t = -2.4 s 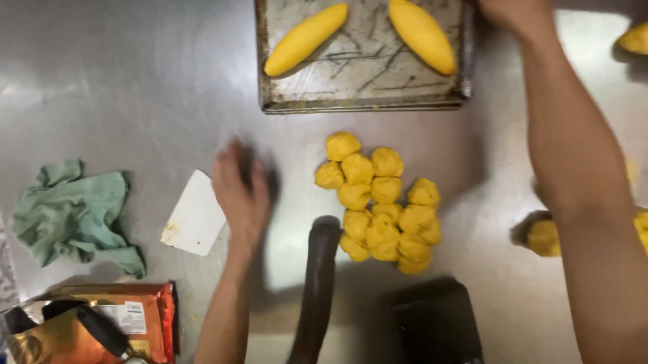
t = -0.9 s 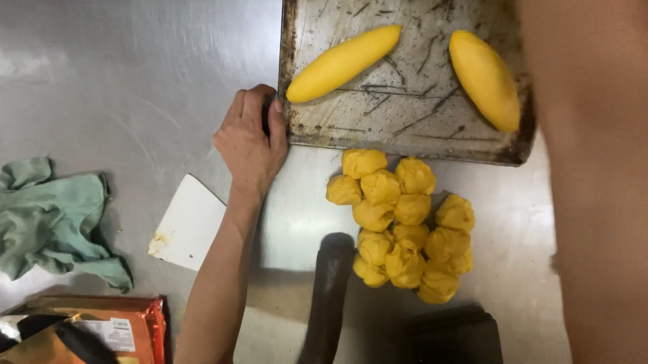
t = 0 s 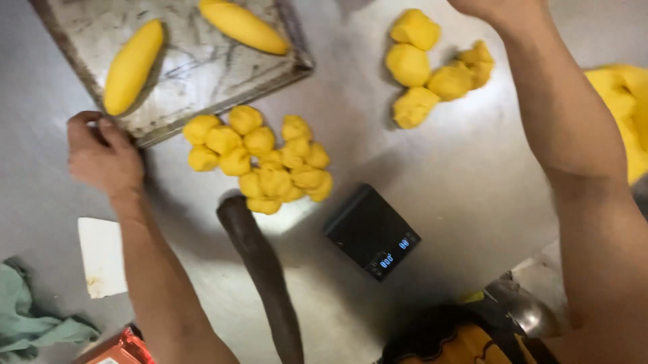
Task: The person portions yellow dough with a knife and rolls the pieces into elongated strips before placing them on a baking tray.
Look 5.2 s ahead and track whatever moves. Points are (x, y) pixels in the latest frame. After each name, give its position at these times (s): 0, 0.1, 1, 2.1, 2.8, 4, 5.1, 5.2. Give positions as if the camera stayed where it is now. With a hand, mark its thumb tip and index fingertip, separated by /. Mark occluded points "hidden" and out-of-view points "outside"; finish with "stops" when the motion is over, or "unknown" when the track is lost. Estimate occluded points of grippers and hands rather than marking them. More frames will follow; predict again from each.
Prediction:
yellow dough piece: (476, 64) (476, 64) (471, 193) (477, 180) (476, 192) (466, 198) (478, 216) (484, 221)
left hand: (106, 123)/(102, 118) (88, 139)/(53, 128) (506, 238)/(518, 216) (509, 287)/(514, 254) (490, 339)/(485, 316) (486, 199)/(485, 204) (511, 213)/(495, 190) (512, 213)/(497, 189)

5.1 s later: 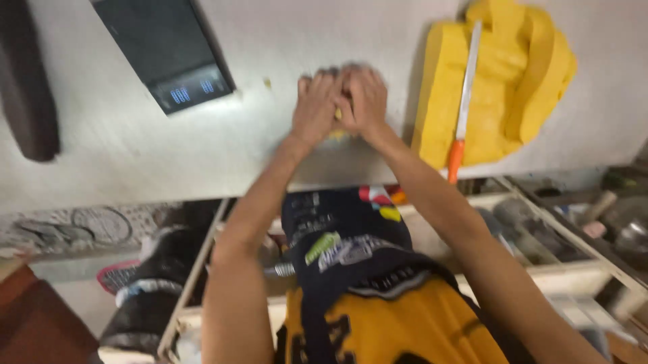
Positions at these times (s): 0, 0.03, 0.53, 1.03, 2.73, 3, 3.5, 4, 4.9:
yellow dough piece: (339, 116) (343, 127) (329, 144) (318, 156) (313, 124) (314, 149) (351, 152) outside hidden
yellow dough piece: hidden hidden hidden hidden hidden hidden hidden outside (322, 89)
left hand: (352, 109)/(347, 71) (352, 107)/(347, 68) (349, 124)/(344, 71) (345, 104)/(351, 73) (333, 98)/(314, 63) (327, 98)/(311, 64) (322, 129)/(324, 108) outside (321, 124)/(307, 82)
right hand: (334, 100)/(345, 92) (333, 99)/(344, 91) (336, 92)/(342, 91) (333, 100)/(343, 99) (331, 101)/(350, 62) (331, 105)/(347, 62) (351, 134)/(347, 114) outside (319, 130)/(334, 89)

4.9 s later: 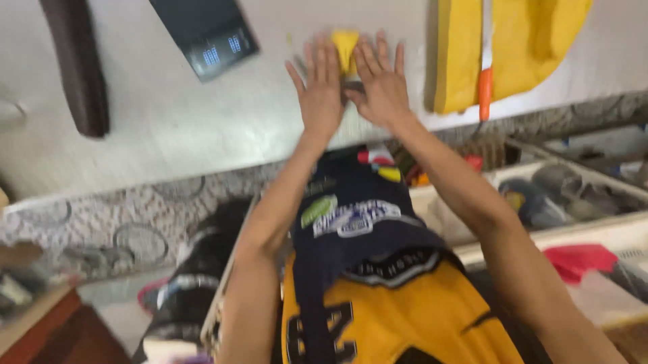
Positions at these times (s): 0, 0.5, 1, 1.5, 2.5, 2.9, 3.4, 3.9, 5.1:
yellow dough piece: (344, 51) (342, 46) (344, 64) (346, 78) (344, 89) (343, 78) (345, 84) (342, 82) (341, 101)
left hand: (345, 90)/(329, 44) (326, 97)/(343, 68) (335, 121)/(342, 98) (339, 73)/(343, 61) (345, 68)/(342, 38) (350, 85)/(343, 40) (346, 71)/(346, 56) (352, 90)/(348, 57) (339, 100)/(333, 69)
right hand: (345, 93)/(356, 48) (358, 75)/(357, 71) (337, 124)/(345, 96) (358, 62)/(355, 60) (333, 41)/(344, 31) (335, 36)/(344, 32) (332, 67)/(347, 56) (332, 53)/(343, 43) (329, 104)/(333, 71)

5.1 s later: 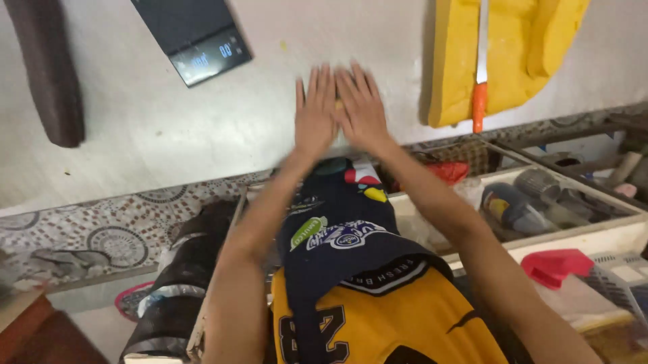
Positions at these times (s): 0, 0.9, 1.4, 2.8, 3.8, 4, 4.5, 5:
yellow dough piece: (339, 105) (341, 86) (348, 85) outside hidden hidden hidden hidden
yellow dough piece: outside outside outside outside (337, 66) (335, 58) stops
left hand: (341, 105)/(334, 73) (329, 77)/(329, 49) (337, 109)/(333, 90) (94, 120)/(81, 100) (339, 113)/(335, 74) (336, 99)/(339, 61) (336, 82)/(334, 43) (320, 103)/(334, 79)
right hand: (332, 109)/(335, 75) (350, 72)/(349, 37) (356, 110)/(351, 87) outside (345, 112)/(349, 66) (342, 101)/(342, 59) (342, 92)/(343, 38) (354, 102)/(356, 72)

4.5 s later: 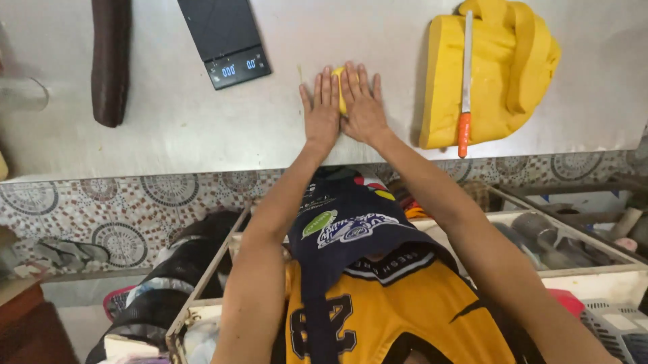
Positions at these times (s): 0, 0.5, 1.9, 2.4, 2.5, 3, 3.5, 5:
yellow dough piece: (341, 91) (340, 95) (336, 113) (337, 115) (335, 115) (336, 126) (338, 121) (343, 138)
left hand: (335, 109)/(336, 76) (320, 124)/(333, 106) (320, 133)/(328, 108) (337, 160)/(338, 137) (336, 160)/(339, 136) (341, 175)/(337, 149) (315, 110)/(311, 89) (340, 129)/(328, 95)
right hand: (339, 116)/(343, 72) (348, 125)/(351, 99) (338, 143)/(339, 103) (346, 162)/(345, 133) (344, 160)/(340, 134) (349, 175)/(346, 148) (340, 101)/(337, 83) (322, 106)/(326, 100)

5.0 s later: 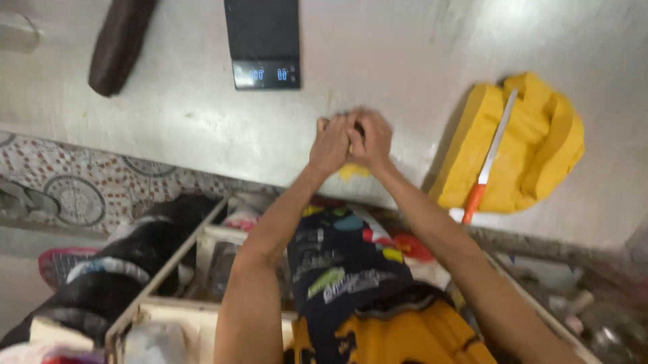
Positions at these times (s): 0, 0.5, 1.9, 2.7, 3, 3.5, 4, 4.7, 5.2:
yellow dough piece: (353, 160) (350, 147) (349, 158) (376, 151) (375, 139) (377, 141) (415, 94) outside outside
left hand: (353, 150)/(353, 114) (360, 163)/(352, 106) (349, 152)/(352, 127) (366, 166)/(369, 144) (373, 134)/(370, 106) (359, 115)/(357, 89) unknown
right hand: (347, 129)/(352, 122) (348, 123)/(351, 122) (346, 144)/(351, 138) (378, 164)/(381, 145) (369, 138)/(386, 111) (399, 133)/(410, 105) unknown

